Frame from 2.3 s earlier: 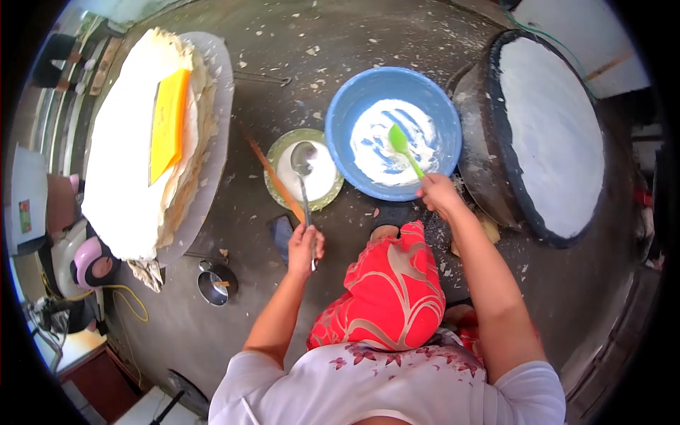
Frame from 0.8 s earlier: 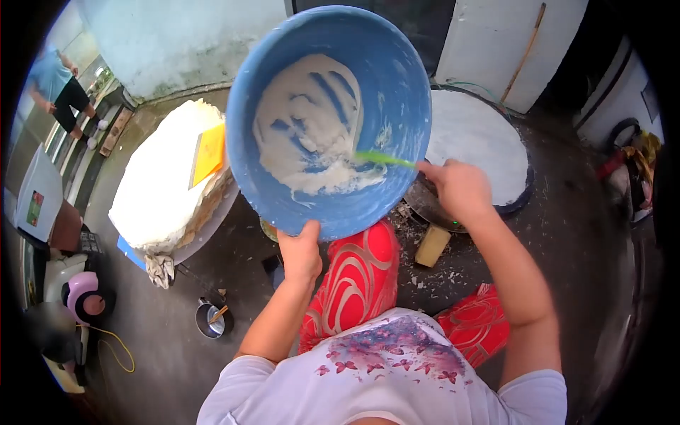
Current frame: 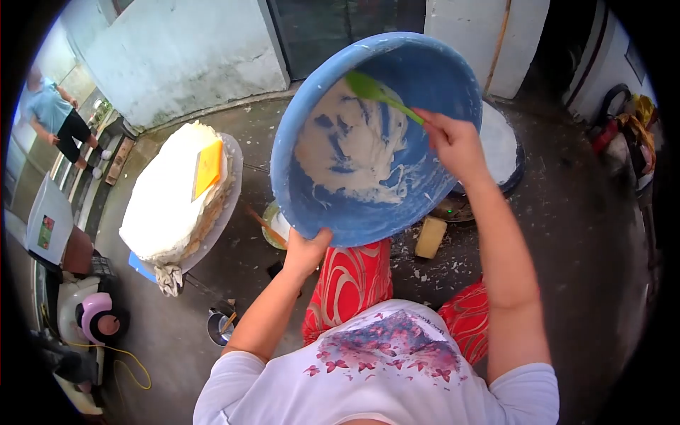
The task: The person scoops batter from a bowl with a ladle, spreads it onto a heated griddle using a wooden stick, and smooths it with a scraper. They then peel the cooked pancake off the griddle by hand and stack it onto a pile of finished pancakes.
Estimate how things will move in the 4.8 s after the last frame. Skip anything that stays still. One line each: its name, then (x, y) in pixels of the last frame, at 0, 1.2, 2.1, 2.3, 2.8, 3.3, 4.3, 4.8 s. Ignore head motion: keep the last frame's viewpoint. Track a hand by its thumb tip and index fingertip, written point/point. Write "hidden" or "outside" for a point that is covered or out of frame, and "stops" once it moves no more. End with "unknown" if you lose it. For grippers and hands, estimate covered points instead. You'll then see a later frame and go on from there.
blue plastic basin: (376, 138) (376, 137) (376, 138) (381, 140) (374, 138) (363, 138) (327, 130) (337, 168)
green spatula: (390, 101) (416, 89) (435, 108) (418, 142) (423, 154) (352, 205) (387, 145) (339, 183)
left hand: (326, 228)/(324, 212) (330, 219)/(328, 204) (330, 220)/(325, 202) (334, 222)/(330, 204) (327, 222)/(323, 204) (326, 222)/(318, 202) (319, 171)/(315, 167) (325, 199)/(327, 201)
right hand: (430, 127)/(418, 110) (478, 109)/(461, 93) (485, 124)/(472, 112) (473, 141)/(463, 132) (474, 162)/(463, 156) (417, 234)/(400, 216) (406, 173)/(400, 161) (360, 192)/(357, 188)

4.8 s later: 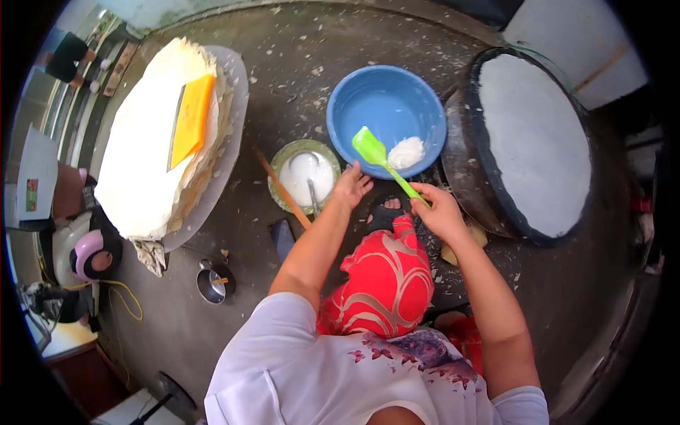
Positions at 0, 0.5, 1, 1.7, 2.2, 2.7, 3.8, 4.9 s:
green spatula: (387, 165) (334, 199) stops
orange scraper: (191, 120) (191, 120) (191, 120) (170, 91) (548, 224) (593, 198) (487, 44) (567, 241)
left hand: (359, 165)/(360, 165) (303, 188)/(289, 176) (316, 205)/(308, 186) (152, 116)/(143, 104) (482, 280)/(496, 211) (485, 230)/(470, 195) (472, 164)/(450, 149) unknown
right hand: (415, 200)/(412, 187) (360, 218)/(361, 209) (449, 273)/(453, 271) (468, 267)/(470, 259) (559, 241)/(571, 231) (602, 203)/(608, 204) (510, 43)/(500, 27) (573, 246)/(578, 248)

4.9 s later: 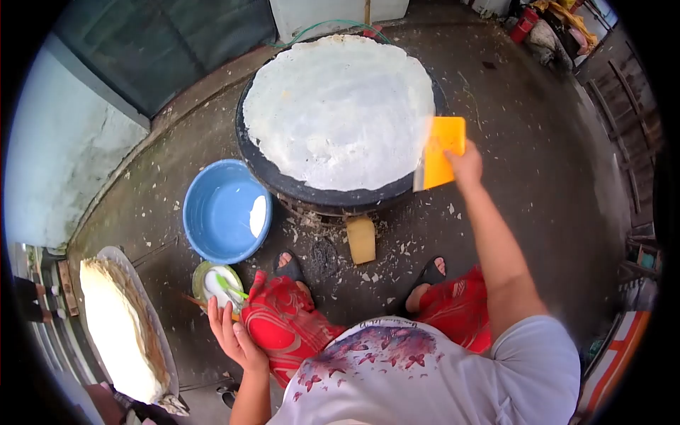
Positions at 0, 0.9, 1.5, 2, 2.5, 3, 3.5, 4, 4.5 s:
orange scraper: (441, 152) (292, 169) (293, 181) (299, 148) (386, 177) (375, 125) (396, 88) (366, 74) (488, 130)
large thin white pancake: (338, 113) (338, 113) (341, 107) (359, 98) (337, 105) (348, 79) (350, 38) (352, 31) (339, 115)
right hand: (447, 152)/(457, 146) (316, 189)/(302, 177) (309, 196)/(294, 183) (315, 166)/(312, 157) (412, 189)/(403, 175) (391, 137)/(388, 129) (420, 95)/(414, 86) (378, 75)/(376, 74) (505, 136)/(507, 128)

